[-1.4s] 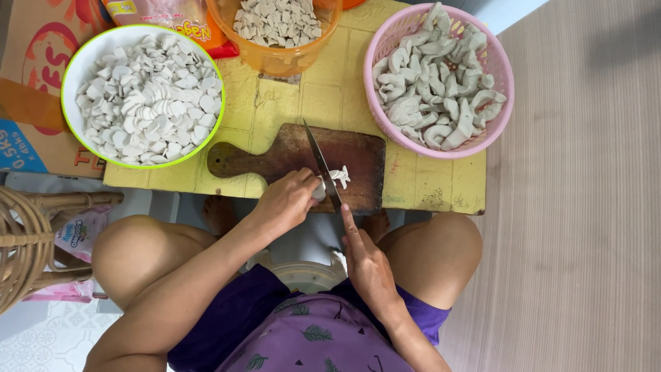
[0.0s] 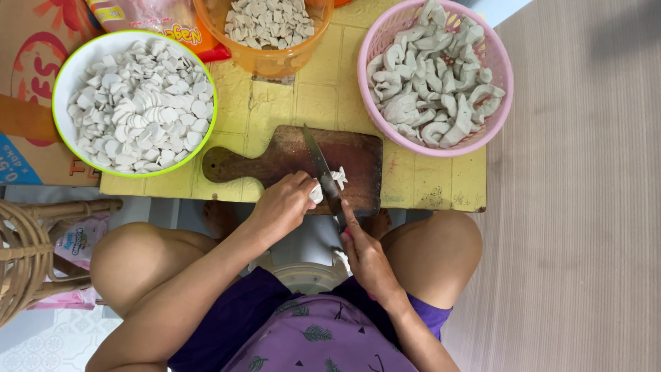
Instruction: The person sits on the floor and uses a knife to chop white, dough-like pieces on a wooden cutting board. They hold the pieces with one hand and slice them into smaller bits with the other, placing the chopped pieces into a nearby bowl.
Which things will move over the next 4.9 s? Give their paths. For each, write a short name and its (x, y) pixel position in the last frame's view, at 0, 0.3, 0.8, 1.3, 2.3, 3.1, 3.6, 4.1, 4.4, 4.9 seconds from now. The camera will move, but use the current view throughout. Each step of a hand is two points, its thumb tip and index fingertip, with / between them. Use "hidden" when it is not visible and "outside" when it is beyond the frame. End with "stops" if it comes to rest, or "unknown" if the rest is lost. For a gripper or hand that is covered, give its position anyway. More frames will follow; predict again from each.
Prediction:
right hand: (345, 238)/(344, 203) (346, 242)/(341, 209) (355, 250)/(340, 217) (350, 240)/(335, 214) (346, 249)/(342, 215) (348, 238)/(332, 212) (344, 236)/(342, 201) (350, 249)/(341, 213) (349, 247)/(338, 215) (351, 241)/(334, 212)

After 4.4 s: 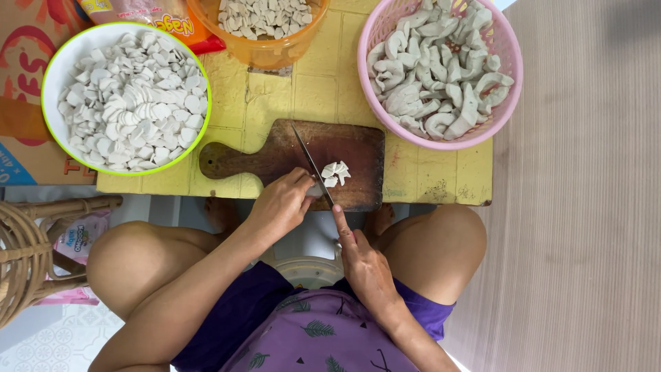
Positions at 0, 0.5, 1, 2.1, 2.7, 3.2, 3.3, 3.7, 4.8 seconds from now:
right hand: (349, 245)/(338, 213) (351, 238)/(333, 209) (341, 235)/(330, 202) (333, 235)/(343, 235) (327, 231)/(341, 237) (323, 224)/(338, 226) (326, 223)/(338, 223) (334, 231)/(342, 232) (326, 224)/(338, 231)

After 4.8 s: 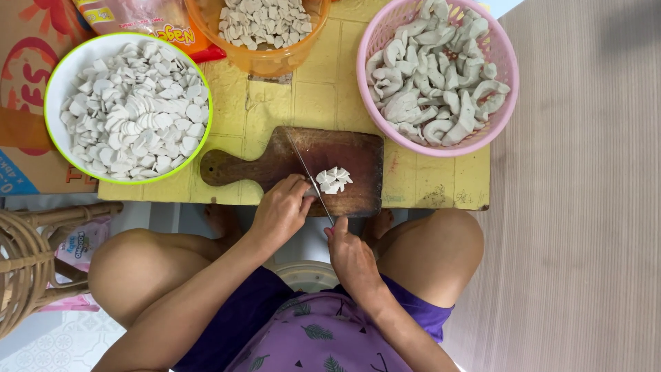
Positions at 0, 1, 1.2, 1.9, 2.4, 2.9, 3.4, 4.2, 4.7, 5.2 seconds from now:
knife with pink handle: (317, 190) (320, 195) (319, 195) (316, 188) (329, 186) (333, 187) (315, 198) (311, 199) (315, 197) (316, 194)
right hand: (326, 232)/(338, 238) (329, 240)/(340, 245) (328, 238)/(340, 242) (324, 230)/(336, 233) (339, 228)/(344, 229) (341, 233)/(347, 232) (327, 243)/(334, 242) (320, 242)/(331, 245) (323, 238)/(333, 241) (325, 238)/(335, 239)

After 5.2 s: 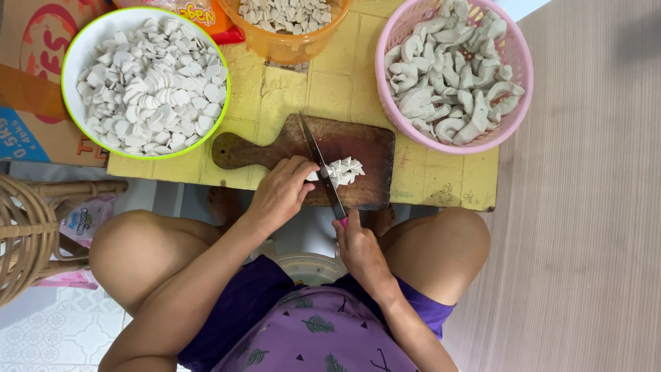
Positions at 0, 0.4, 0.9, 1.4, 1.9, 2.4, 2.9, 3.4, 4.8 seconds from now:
left hand: (312, 186)/(317, 170) (304, 174)/(304, 166) (311, 182)/(310, 173) (309, 181)/(309, 180) stops
right hand: (333, 225)/(342, 228) (334, 225)/(342, 227) (333, 229)/(340, 229) (334, 230)/(342, 230) (335, 227)/(343, 229) (328, 220)/(341, 225) (328, 214)/(340, 218) (332, 226)/(343, 229) (321, 215)/(334, 219)

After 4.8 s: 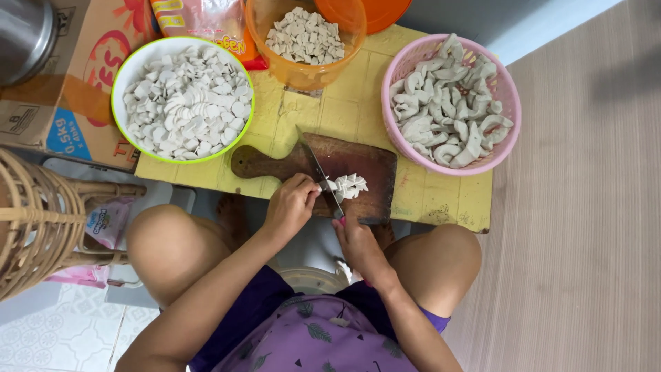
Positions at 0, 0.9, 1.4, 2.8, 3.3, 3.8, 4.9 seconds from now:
knife with pink handle: (328, 189) (325, 196) (318, 187) (319, 188) (323, 192) (321, 193) (357, 186)
left hand: (317, 194)/(316, 193) (314, 195)/(314, 195) (315, 193)/(314, 194) (314, 194)/(314, 195) (313, 193)/(314, 194) (313, 193)/(313, 195) (330, 192)/(328, 179)
right hand: (327, 223)/(338, 228) (330, 234)/(338, 237) (325, 227)/(334, 231) (323, 227)/(333, 231) (328, 231)/(336, 233) (325, 232)/(335, 236) (361, 225)/(365, 226)

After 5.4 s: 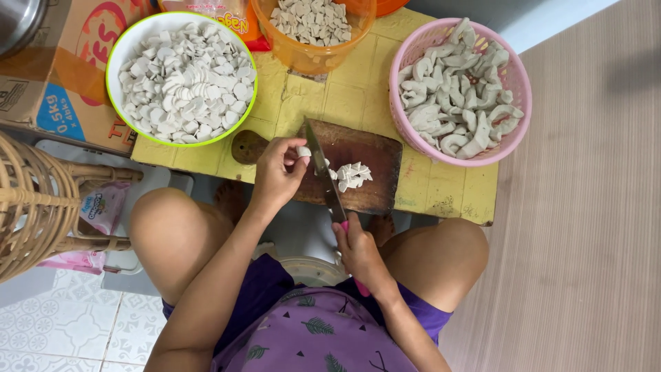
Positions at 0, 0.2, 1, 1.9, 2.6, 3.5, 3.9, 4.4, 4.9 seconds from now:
white dough piece: (303, 152) (308, 167) (319, 176) stops
left hand: (307, 159)/(305, 143) (309, 175)/(308, 161) (319, 182)/(318, 176) (317, 181)/(317, 180) stops

